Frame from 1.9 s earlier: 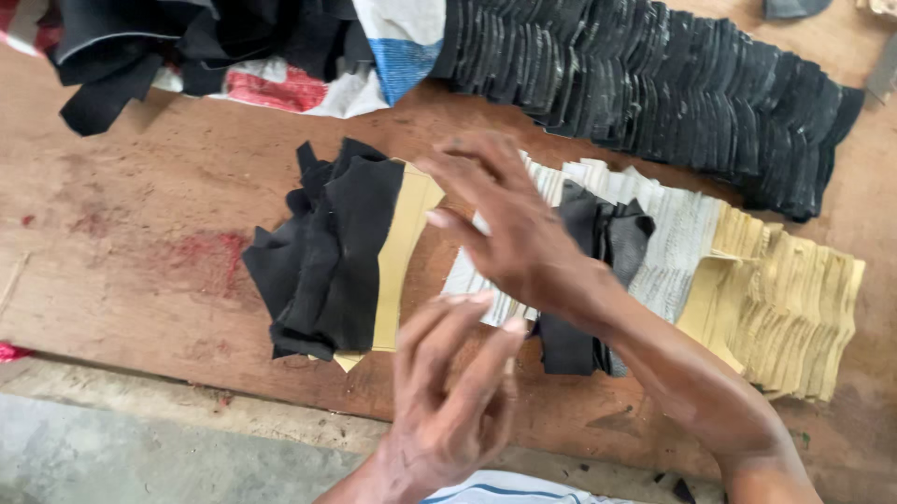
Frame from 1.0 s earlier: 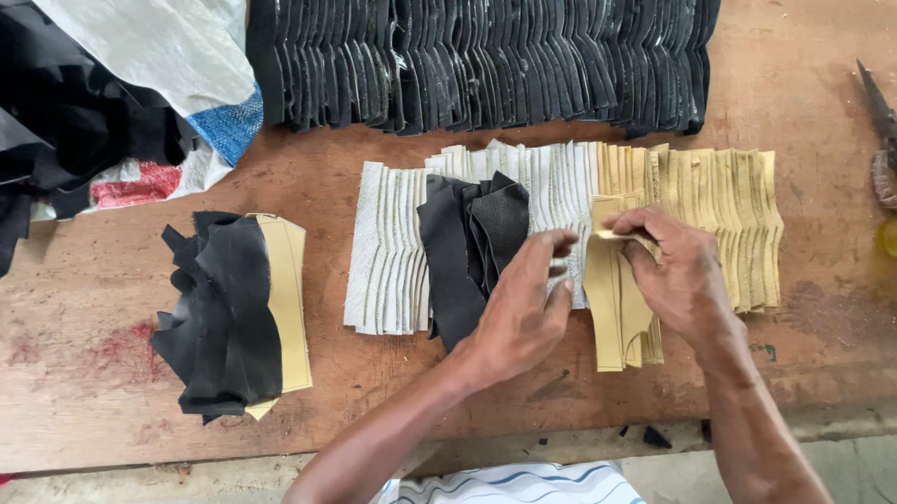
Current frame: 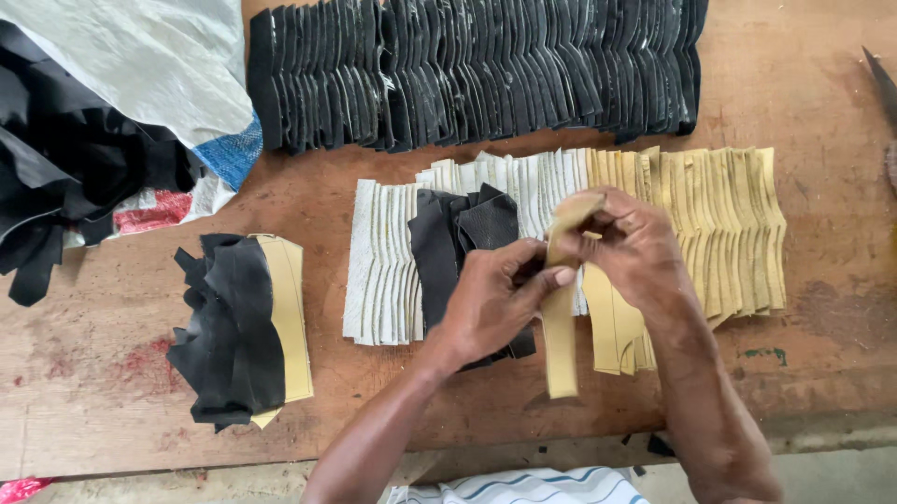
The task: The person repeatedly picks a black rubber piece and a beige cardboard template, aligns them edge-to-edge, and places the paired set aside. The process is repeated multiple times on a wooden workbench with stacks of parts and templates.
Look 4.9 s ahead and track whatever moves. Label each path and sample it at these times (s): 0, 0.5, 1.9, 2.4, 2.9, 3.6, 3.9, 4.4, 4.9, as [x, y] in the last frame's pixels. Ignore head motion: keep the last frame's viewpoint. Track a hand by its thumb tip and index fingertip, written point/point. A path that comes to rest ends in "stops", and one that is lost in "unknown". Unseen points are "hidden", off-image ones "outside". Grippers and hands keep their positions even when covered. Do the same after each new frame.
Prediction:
beige template strip: [562, 287] [578, 266] [555, 262] [571, 241] [574, 244] [541, 273] [554, 262] [564, 258] [556, 264]
wide textured black rubber piece: [491, 228] [491, 228] [491, 228] [518, 260] [484, 273] [490, 338] [554, 360] [448, 314] [369, 250]
black rubber strip: [436, 260] [436, 260] [393, 320] [368, 290] stops
left hand: [564, 275]/[560, 271] [413, 204]/[405, 178] [423, 226]/[387, 184] [497, 266]/[513, 251] [478, 219]/[492, 216] [500, 327]/[515, 334] [557, 392]/[579, 349] [454, 269]/[468, 259] [393, 266]/[353, 254]
right hand: [572, 235]/[571, 215] [571, 239]/[565, 201] [566, 242]/[559, 225] [596, 223]/[585, 208] [591, 220]/[579, 203] [546, 246]/[532, 231] [564, 238]/[554, 211] [577, 224]/[565, 212] [577, 229]/[566, 217]

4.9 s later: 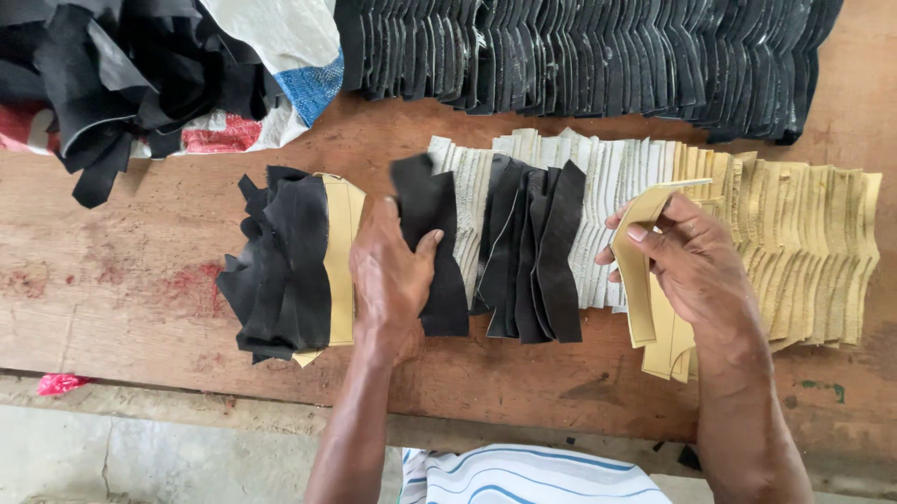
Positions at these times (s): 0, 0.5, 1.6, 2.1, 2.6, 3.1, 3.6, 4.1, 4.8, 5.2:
beige template strip: [632, 255] [641, 251] [591, 271] [666, 276] [823, 290] [699, 244] [630, 252] [620, 242] stops
black rubber strip: [558, 252] [558, 252] [569, 266] [603, 255] [731, 307] [569, 227] [547, 229] [557, 233] [560, 238] [561, 239]
wide textured black rubber piece: [422, 213] [390, 205] [434, 248] stops
left hand: [438, 234]/[401, 216] [408, 204]/[380, 194] [552, 224]/[570, 182] [590, 278]/[589, 238] [601, 355]/[601, 287] [569, 230]/[584, 208] [560, 235]/[567, 199] [567, 243]/[578, 214] [573, 246]/[578, 210] [575, 246]/[577, 213]
right hand: [638, 227]/[628, 214] [647, 222]/[638, 210] [585, 263]/[573, 249] [672, 243]/[669, 223] [822, 259]/[806, 255] [697, 206]/[684, 177] [631, 239]/[617, 205] [621, 245]/[621, 218] [613, 245]/[618, 218] [609, 244]/[619, 218]

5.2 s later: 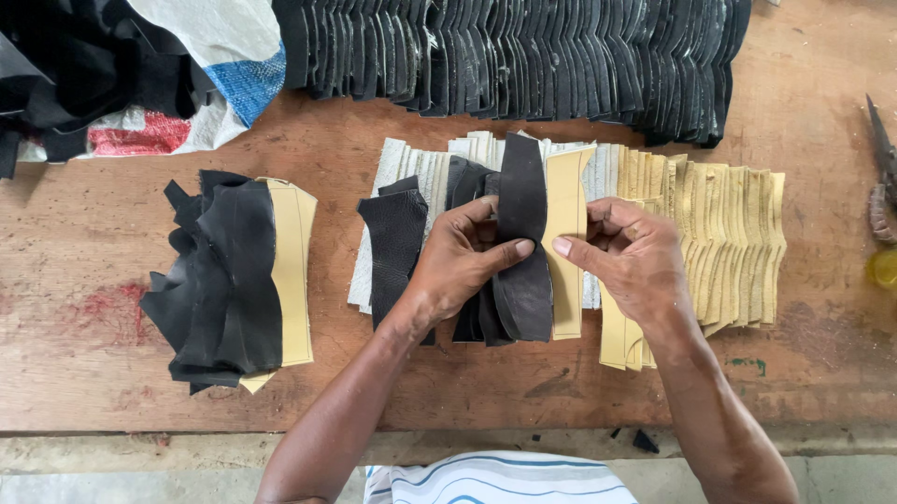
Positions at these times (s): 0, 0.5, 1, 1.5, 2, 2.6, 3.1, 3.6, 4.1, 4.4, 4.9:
beige template strip: [565, 241] [565, 240] [562, 245] [560, 252] [559, 253] [561, 256] [564, 253] [559, 259] [555, 260] [555, 260] [549, 265]
black rubber strip: [523, 241] [522, 242] [519, 244] [517, 246] [516, 243] [519, 245] [521, 243] [518, 250] [511, 250] stops
right hand: [561, 243]/[568, 218] [560, 241]/[569, 221] [557, 243]/[565, 224] [553, 248]/[565, 230] [551, 246]/[557, 233] [558, 251]/[558, 237] [557, 240]/[563, 227] [560, 240]/[558, 230] [551, 236]/[556, 230] [550, 236]/[557, 231] [544, 244]/[554, 246]

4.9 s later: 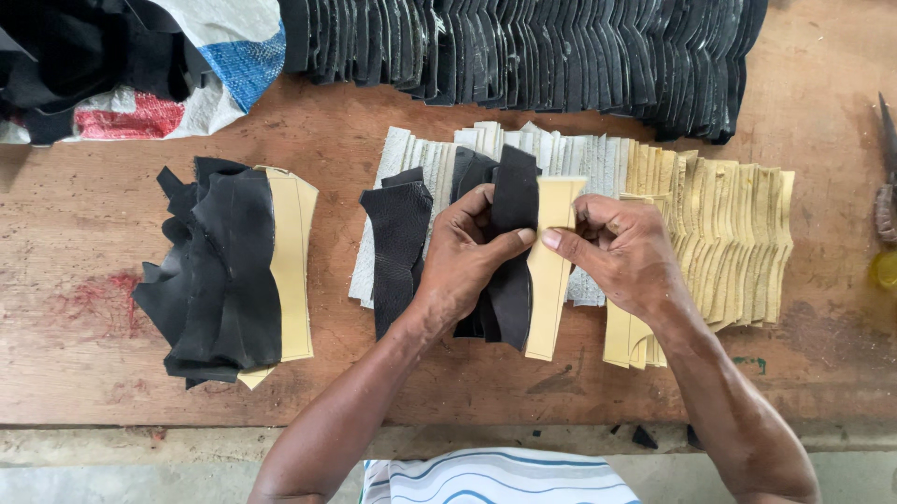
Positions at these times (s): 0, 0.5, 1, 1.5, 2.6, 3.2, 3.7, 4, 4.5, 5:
black rubber strip: [512, 249] [510, 255] [513, 267] [510, 266] [516, 254] [509, 254] [517, 248] [518, 249] [520, 249] [508, 257]
right hand: [547, 238]/[558, 240] [559, 222]/[558, 215] [555, 230]/[557, 229] [563, 206]/[552, 201] [557, 220]/[562, 208] [550, 232]/[558, 221] [558, 223]/[565, 218] [558, 224]/[568, 221] [559, 224]/[570, 222] [554, 236]/[553, 227]

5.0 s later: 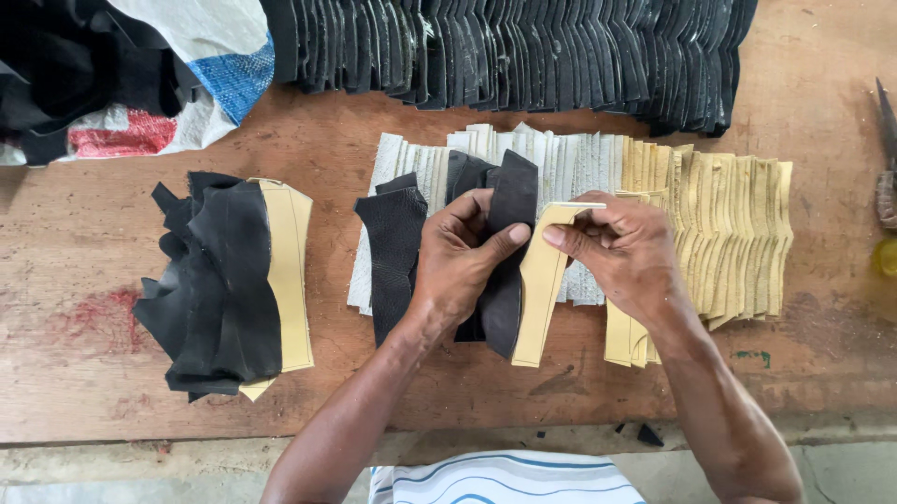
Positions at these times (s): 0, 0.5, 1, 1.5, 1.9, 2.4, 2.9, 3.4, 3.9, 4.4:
beige template strip: [541, 272] [543, 273] [543, 276] [540, 281] [547, 286] [549, 287] [543, 287] [537, 287] [545, 290] [547, 292]
black rubber strip: [506, 258] [506, 260] [507, 267] [504, 273] [510, 280] [512, 286] [504, 284] [501, 286] [505, 288] [508, 290]
left hand: [528, 229]/[524, 204] [526, 227]/[523, 203] [532, 238]/[527, 214] [531, 236]/[528, 213] [534, 241]/[533, 216] [537, 250]/[537, 215] [528, 235]/[527, 202] stops
right hand: [552, 236]/[551, 227] [551, 231]/[550, 220] [542, 239]/[544, 233] [550, 232]/[549, 216] [558, 233]/[556, 220] [558, 237]/[554, 220] [552, 225]/[556, 208] [549, 229]/[549, 222] [555, 224]/[550, 223] [556, 225]/[549, 215]

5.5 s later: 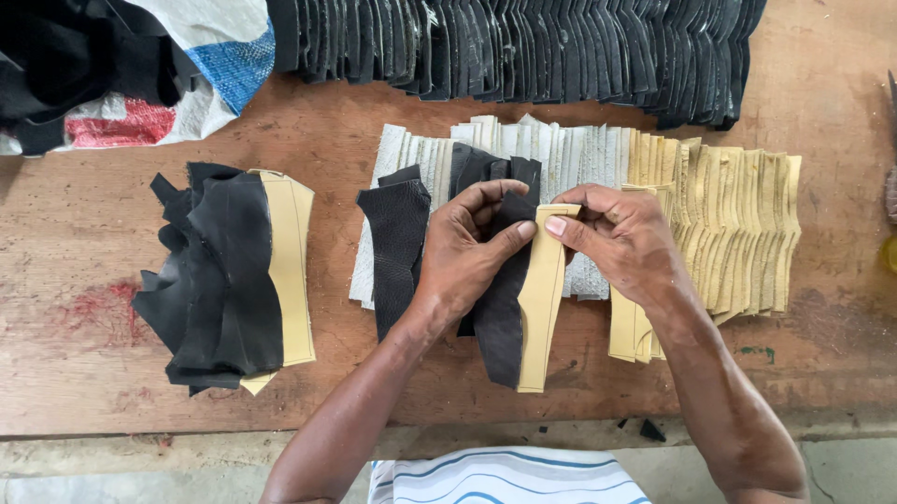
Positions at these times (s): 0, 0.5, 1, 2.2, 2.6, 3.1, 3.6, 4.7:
beige template strip: [541, 294] [550, 294] [546, 300] [541, 301] [543, 302] [560, 288] [552, 164] [517, 256]
black rubber strip: [502, 294] [510, 292] [506, 298] [501, 301] [503, 301] [522, 290] [550, 210] [550, 282]
left hand: [535, 229]/[525, 189] [535, 222]/[527, 186] [530, 222]/[523, 192] [537, 232]/[536, 205] [531, 223]/[537, 222] [530, 228]/[535, 214] [435, 174]/[436, 175] [531, 247]/[530, 235]
right hand: [552, 226]/[549, 213] [558, 219]/[556, 207] [558, 221]/[553, 213] [552, 228]/[548, 226] [554, 225]/[548, 225] [555, 220]/[553, 215] [706, 229]/[621, 193] [553, 263]/[558, 252]

